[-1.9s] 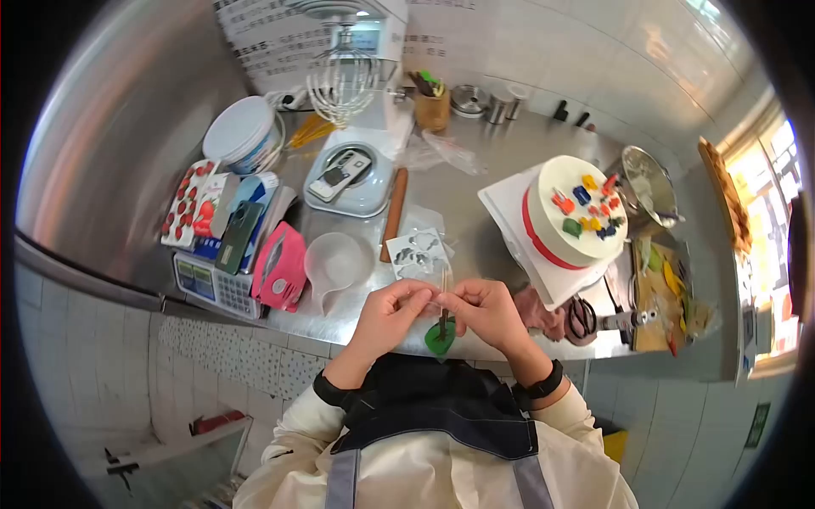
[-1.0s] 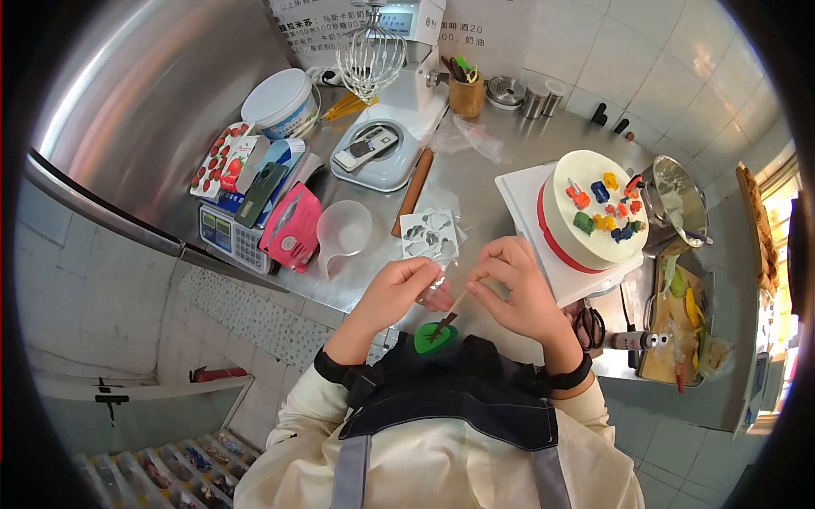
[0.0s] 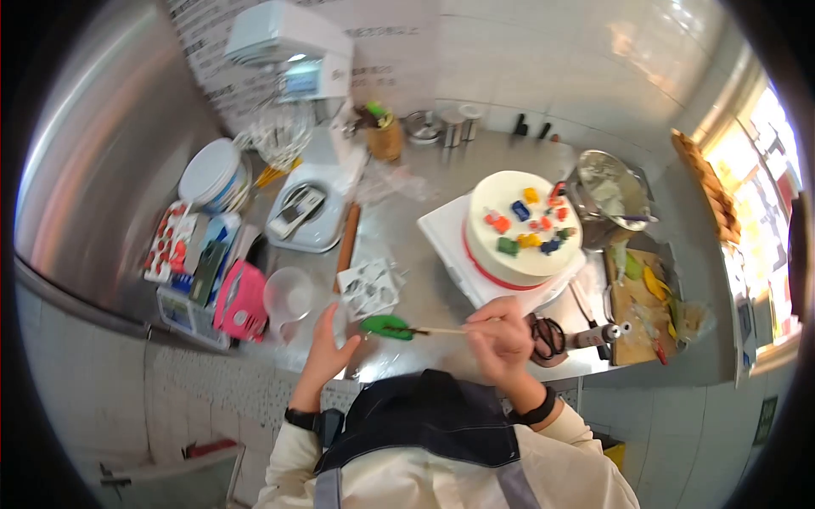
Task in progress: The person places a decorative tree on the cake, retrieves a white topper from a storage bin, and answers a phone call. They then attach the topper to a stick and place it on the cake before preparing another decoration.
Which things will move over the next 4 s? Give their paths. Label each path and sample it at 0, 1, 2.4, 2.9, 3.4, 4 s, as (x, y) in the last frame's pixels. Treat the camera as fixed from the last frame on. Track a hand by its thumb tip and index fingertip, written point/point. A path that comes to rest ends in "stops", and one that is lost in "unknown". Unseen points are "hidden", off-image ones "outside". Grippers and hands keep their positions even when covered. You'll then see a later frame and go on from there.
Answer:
light green tree topper: (387, 327) (442, 301) (573, 144) (521, 141) (526, 146) (521, 173)
dark green tree topper: (383, 340) (421, 304) (412, 270) (407, 251) stops
left hand: (354, 337)/(334, 304) (430, 334)/(451, 345) (420, 290)/(425, 291) (417, 269)/(425, 268) stops
right hand: (471, 331)/(469, 330) (454, 309)/(459, 286) (598, 129)/(592, 118) (530, 131)/(524, 128) (533, 135)/(529, 134) (526, 171)/(526, 165)

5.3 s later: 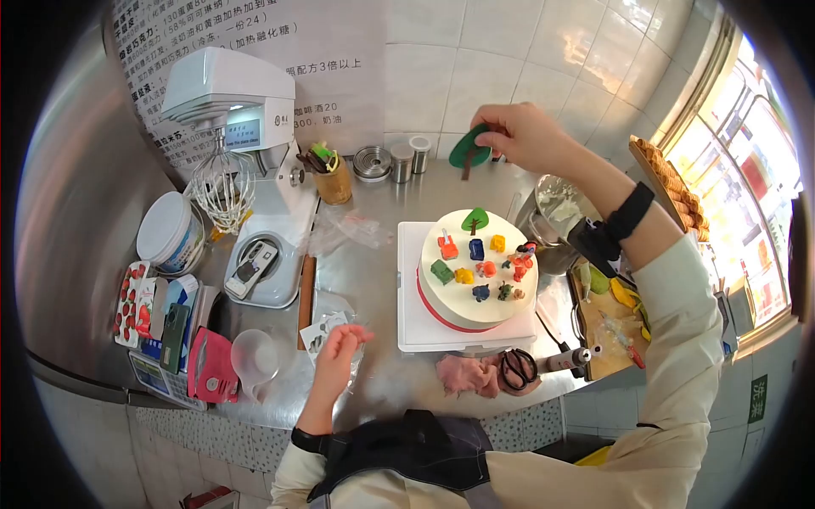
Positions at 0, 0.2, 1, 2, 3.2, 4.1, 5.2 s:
dark green tree topper: (470, 150) (467, 167) (452, 206) (456, 202) (456, 202) (456, 202) hidden
left hand: (354, 336)/(360, 326) (376, 337)/(391, 337) (380, 322)/(403, 318) (364, 322)/(389, 324) (433, 337)/(441, 328) (439, 376)/(446, 367) unknown
right hand: (483, 137)/(478, 133) (477, 157)/(473, 154) (459, 200)/(458, 194) (592, 310)/(582, 290) (514, 426)/(507, 421) (509, 444)/(502, 440) unknown

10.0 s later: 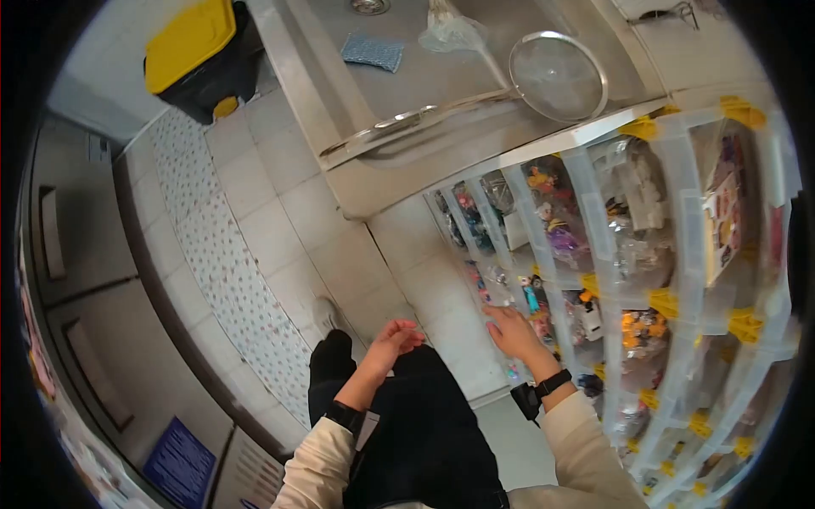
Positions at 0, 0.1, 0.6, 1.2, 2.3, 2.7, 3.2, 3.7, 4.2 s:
small white box: (516, 230) (516, 230) (516, 230) (541, 233) (509, 190) (503, 186) (505, 192) (491, 165) (496, 179)
left hand: (406, 330)/(415, 326) (402, 310)/(409, 308) (410, 259)/(414, 259) (387, 247)/(392, 246) (390, 250)/(393, 249) (384, 248)/(387, 248) (384, 248)/(387, 247) (390, 252)/(393, 251) (392, 253)/(394, 253)
right hand: (491, 324)/(489, 308) (479, 299)/(479, 282) (502, 239)/(507, 239) (523, 223)/(541, 220) (517, 199)/(540, 212) (507, 195)/(532, 196) (524, 206)/(541, 208) (492, 179)/(509, 175) (539, 194)/(548, 185)

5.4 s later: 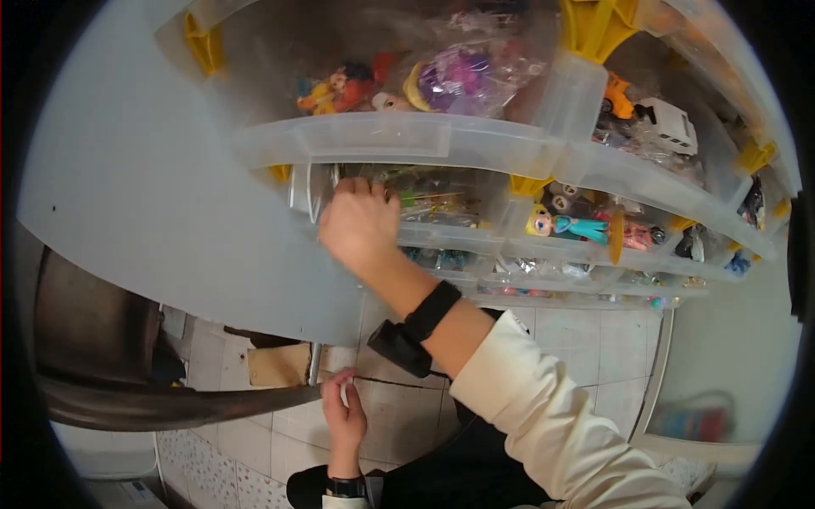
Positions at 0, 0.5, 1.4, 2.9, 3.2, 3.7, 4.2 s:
left hand: (355, 387)/(356, 373) (379, 213)/(373, 189) (377, 214)/(380, 209) (375, 211)/(358, 181) (374, 211)/(367, 196) (374, 215)/(375, 214) (371, 209)/(364, 189)
right hand: (342, 209)/(352, 193) (423, 178)/(412, 172) (424, 150)/(419, 150) (414, 189)/(403, 187) (422, 173)/(423, 170) (394, 173)/(401, 161) (420, 182)/(422, 188)

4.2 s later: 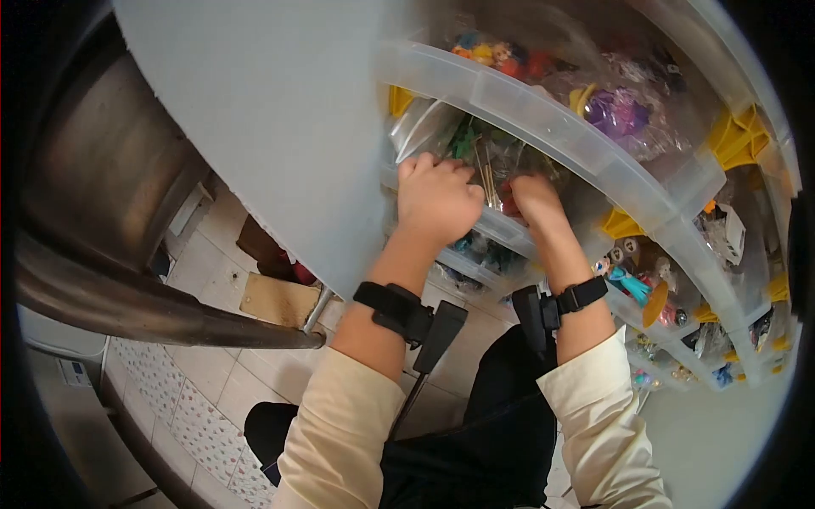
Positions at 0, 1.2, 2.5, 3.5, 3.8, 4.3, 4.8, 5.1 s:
bushy green tree topper: hidden (515, 154) (550, 171) hidden hidden hidden hidden hidden
left hand: (469, 184)/(464, 162) (464, 185)/(437, 133) (467, 181)/(450, 134) unknown
right hand: (510, 180)/(506, 186) (514, 162)/(535, 146) (574, 153)/(572, 146) unknown

